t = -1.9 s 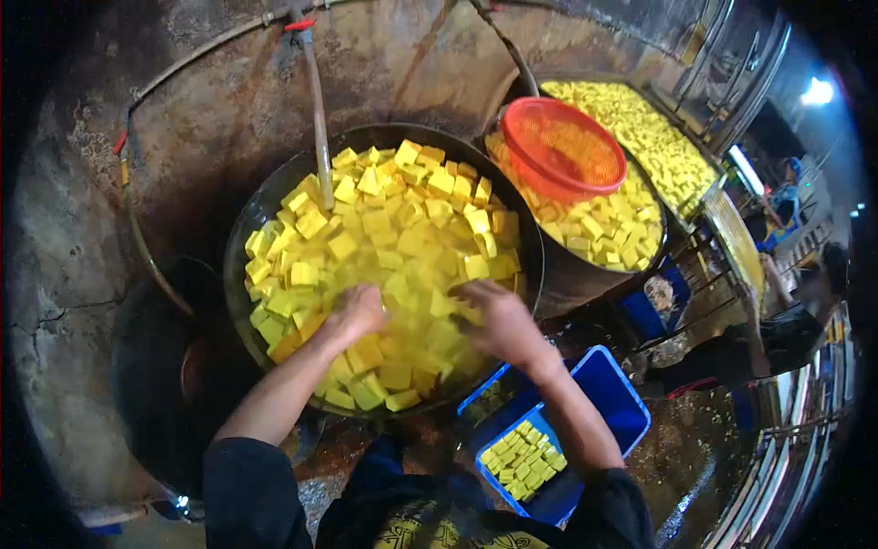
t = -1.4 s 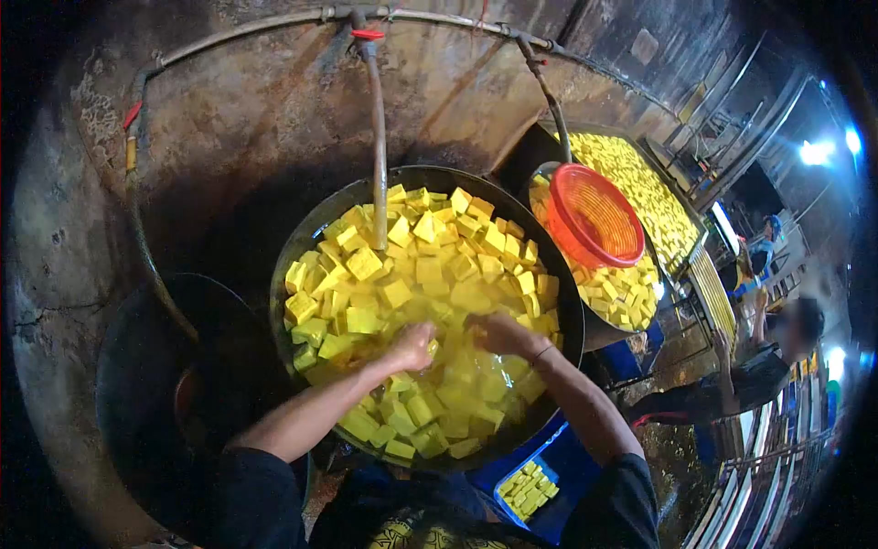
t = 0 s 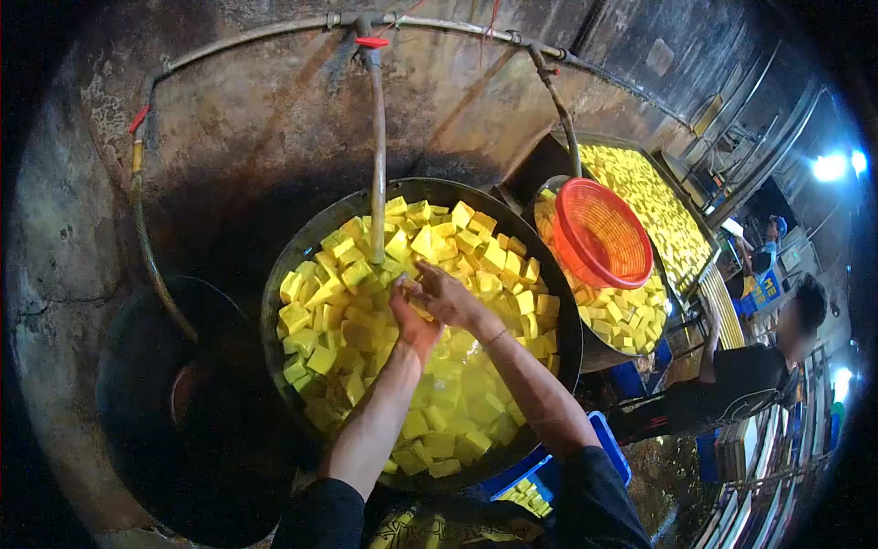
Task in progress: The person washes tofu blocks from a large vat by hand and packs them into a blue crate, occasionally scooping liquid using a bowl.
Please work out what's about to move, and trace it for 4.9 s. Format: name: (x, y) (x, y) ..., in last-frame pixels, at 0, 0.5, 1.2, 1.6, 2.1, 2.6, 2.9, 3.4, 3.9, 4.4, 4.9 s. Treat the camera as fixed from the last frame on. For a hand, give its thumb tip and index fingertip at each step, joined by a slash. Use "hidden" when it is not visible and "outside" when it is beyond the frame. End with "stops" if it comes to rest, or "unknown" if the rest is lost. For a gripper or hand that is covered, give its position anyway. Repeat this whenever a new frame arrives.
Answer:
stack of yellow tofu blocks: (413, 292) (321, 265) (358, 284) (460, 313) (639, 457) hidden hidden hidden hidden hidden hidden
stack of yellow tofu blocks: hidden hidden hidden hidden hidden hidden hidden (482, 387) (454, 351) (427, 313) (419, 286)
left hand: (398, 281)/(417, 274) (295, 260)/(310, 241) (331, 272)/(347, 260) (439, 287)/(457, 281) (649, 418)/(616, 411) (609, 345)/(601, 339) (502, 401)/(509, 387) (470, 394)/(477, 383) (434, 380)/(440, 359) (421, 290)/(433, 294) (408, 284)/(427, 276)
right hand: (413, 284)/(423, 265) (418, 324)/(418, 311) (398, 321)/(398, 305) (459, 319)/(475, 285) (650, 452)/(635, 434) (510, 458)/(512, 460) (611, 408)/(616, 404) (525, 380)/(521, 358) (465, 314)/(472, 299) (471, 315)/(465, 302) (407, 287)/(422, 265)

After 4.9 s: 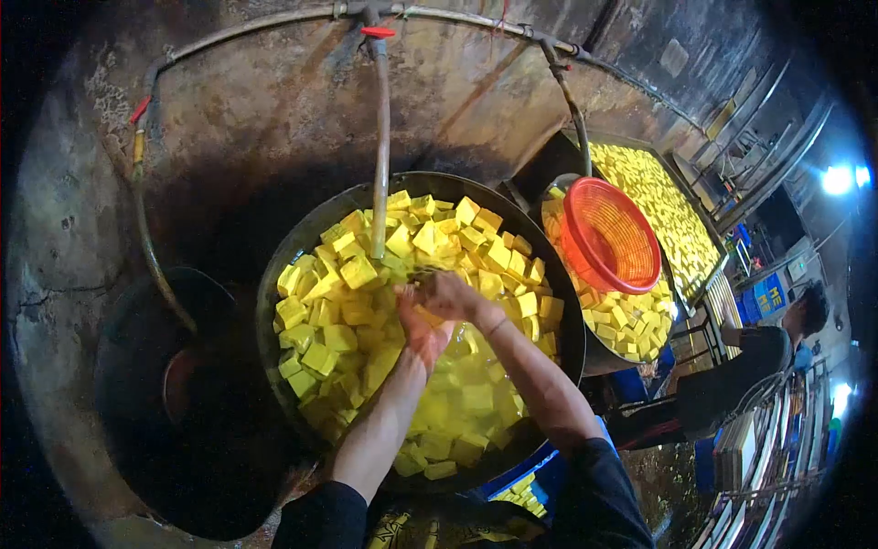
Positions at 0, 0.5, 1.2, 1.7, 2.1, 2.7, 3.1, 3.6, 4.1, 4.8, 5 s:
stack of yellow tofu blocks: (418, 284) (324, 270) (314, 272) (380, 295) (466, 332) (588, 482) (541, 495) hidden hidden hidden hidden
left hand: (407, 282)/(427, 274) (297, 263)/(311, 251) (286, 260)/(299, 250) (339, 274)/(358, 269) (441, 306)/(465, 301) (590, 456)/(566, 457) (593, 454)/(579, 444) (473, 393)/(486, 369) (437, 384)/(454, 371) (392, 285)/(406, 290) (404, 277)/(420, 279)
right hand: (405, 285)/(422, 263) (403, 247)/(409, 229) (357, 296)/(365, 285) (388, 314)/(392, 300) (462, 340)/(486, 297) (595, 477)/(585, 474) (535, 480)/(546, 484) (588, 425)/(599, 406) (477, 394)/(470, 383) (446, 306)/(449, 301) (447, 309)/(452, 295)

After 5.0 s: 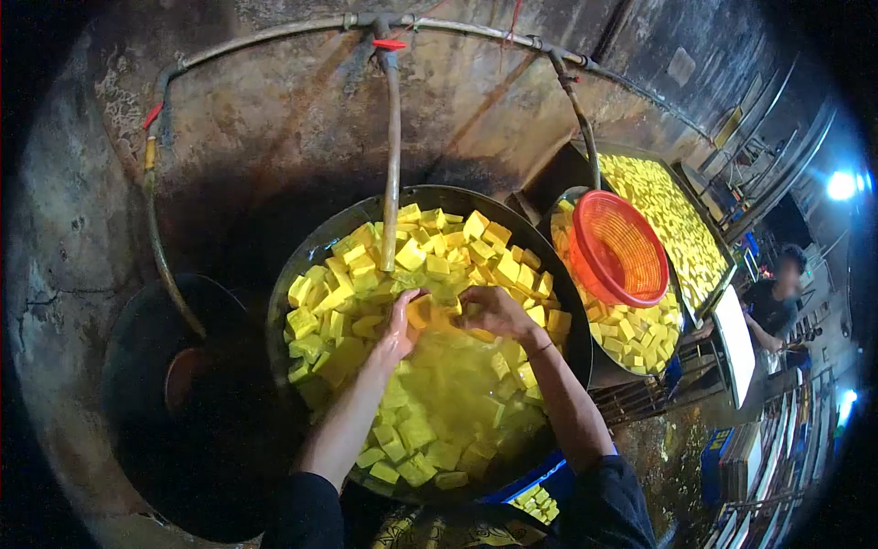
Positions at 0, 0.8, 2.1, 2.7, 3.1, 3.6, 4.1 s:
stack of yellow tofu blocks: (420, 313) (381, 278) (481, 337) (603, 477) hidden hidden hidden
left hand: (414, 290)/(429, 292) (354, 269)/(370, 256) (466, 308)/(473, 310) (647, 442)/(636, 425) (599, 394)/(593, 362) (480, 414)/(488, 387) (454, 386)/(466, 369)
right hand: (456, 323)/(461, 309) (458, 341)/(444, 323) (483, 340)/(506, 302) (610, 473)/(602, 467) (520, 463)/(528, 469) (617, 422)/(630, 413) (519, 375)/(515, 358)

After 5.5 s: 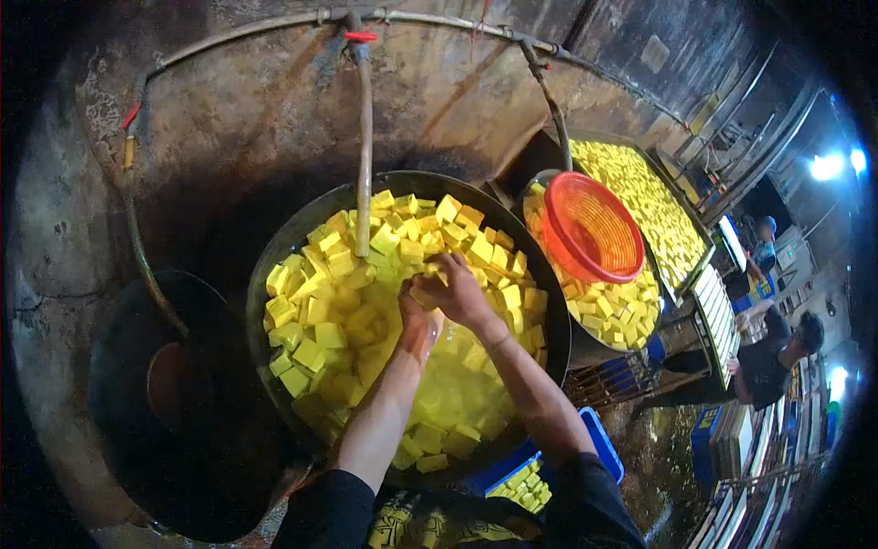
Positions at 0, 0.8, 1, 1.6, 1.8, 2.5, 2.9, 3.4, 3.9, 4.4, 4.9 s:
stack of yellow tofu blocks: (427, 285) (343, 271) (341, 277) (434, 310) (497, 334) (568, 465) (550, 486) hidden hidden hidden hidden
stack of yellow tofu blocks: hidden hidden hidden hidden hidden hidden hidden hidden (425, 360) (420, 332) (415, 302)
left hand: (411, 275)/(422, 274) (317, 264)/(341, 247) (312, 270)/(336, 254) (424, 289)/(444, 286) (483, 305)/(507, 300) (575, 439)/(562, 430) (613, 403)/(603, 386) (416, 422)/(420, 412) (423, 372)/(422, 355) (404, 344)/(400, 324) (397, 285)/(410, 281)
right hand: (421, 281)/(435, 264) (397, 358)/(397, 346) (385, 361)/(385, 347) (445, 317)/(449, 294) (502, 337)/(538, 287) (567, 462)/(569, 468) (537, 471)/(545, 478) (541, 392)/(538, 374) (481, 347)/(479, 339) (435, 310)/(432, 305) (435, 305)/(437, 289)

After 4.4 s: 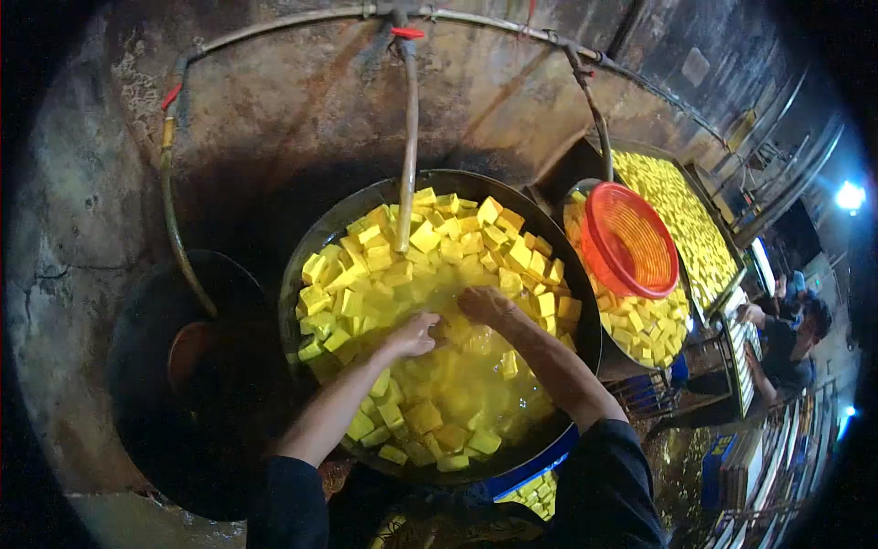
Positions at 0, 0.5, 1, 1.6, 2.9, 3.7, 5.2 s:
stack of yellow tofu blocks: (454, 332) (452, 301) (456, 296) (363, 269) (662, 437) hidden hidden
left hand: (436, 343)/(433, 322) (434, 283)/(448, 280) (431, 280)/(452, 270) (334, 262)/(353, 245) (666, 399)/(649, 385) (557, 359)/(551, 341) (422, 346)/(425, 333)
right hand: (469, 311)/(466, 306) (472, 306)/(475, 290) (471, 295)/(480, 277) (410, 333)/(414, 324) (673, 445)/(662, 412) (549, 460)/(555, 463) (460, 275)/(474, 254)

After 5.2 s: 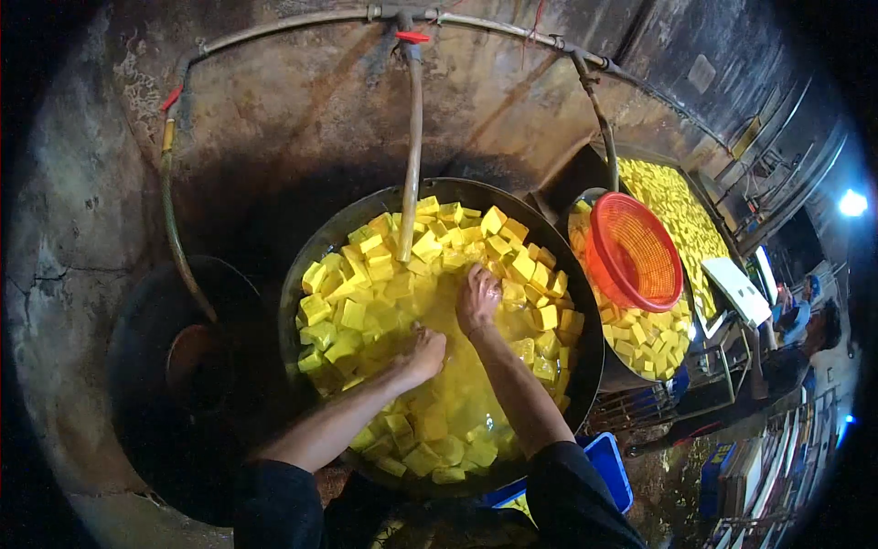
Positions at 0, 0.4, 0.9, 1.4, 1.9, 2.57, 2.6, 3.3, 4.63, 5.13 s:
stack of yellow tofu blocks: hidden (440, 313) (461, 309) (394, 263) (348, 281) (473, 328) (479, 331) (606, 487) hidden hidden
left hand: (423, 358)/(426, 344) (443, 309)/(450, 299) (442, 291)/(457, 289) (366, 250)/(387, 235) (316, 274)/(334, 256) (456, 305)/(472, 302) (462, 308)/(479, 304) (620, 462)/(604, 464) (429, 428)/(438, 422) (406, 345)/(400, 326)
right hand: (463, 286)/(477, 265) (495, 293)/(488, 287) (467, 295)/(473, 281) (505, 359)/(506, 343) (397, 331)/(405, 322) (485, 337)/(496, 320) (489, 343)/(503, 321) (620, 488)/(608, 482) (471, 414)/(478, 404) (461, 330)/(463, 326)

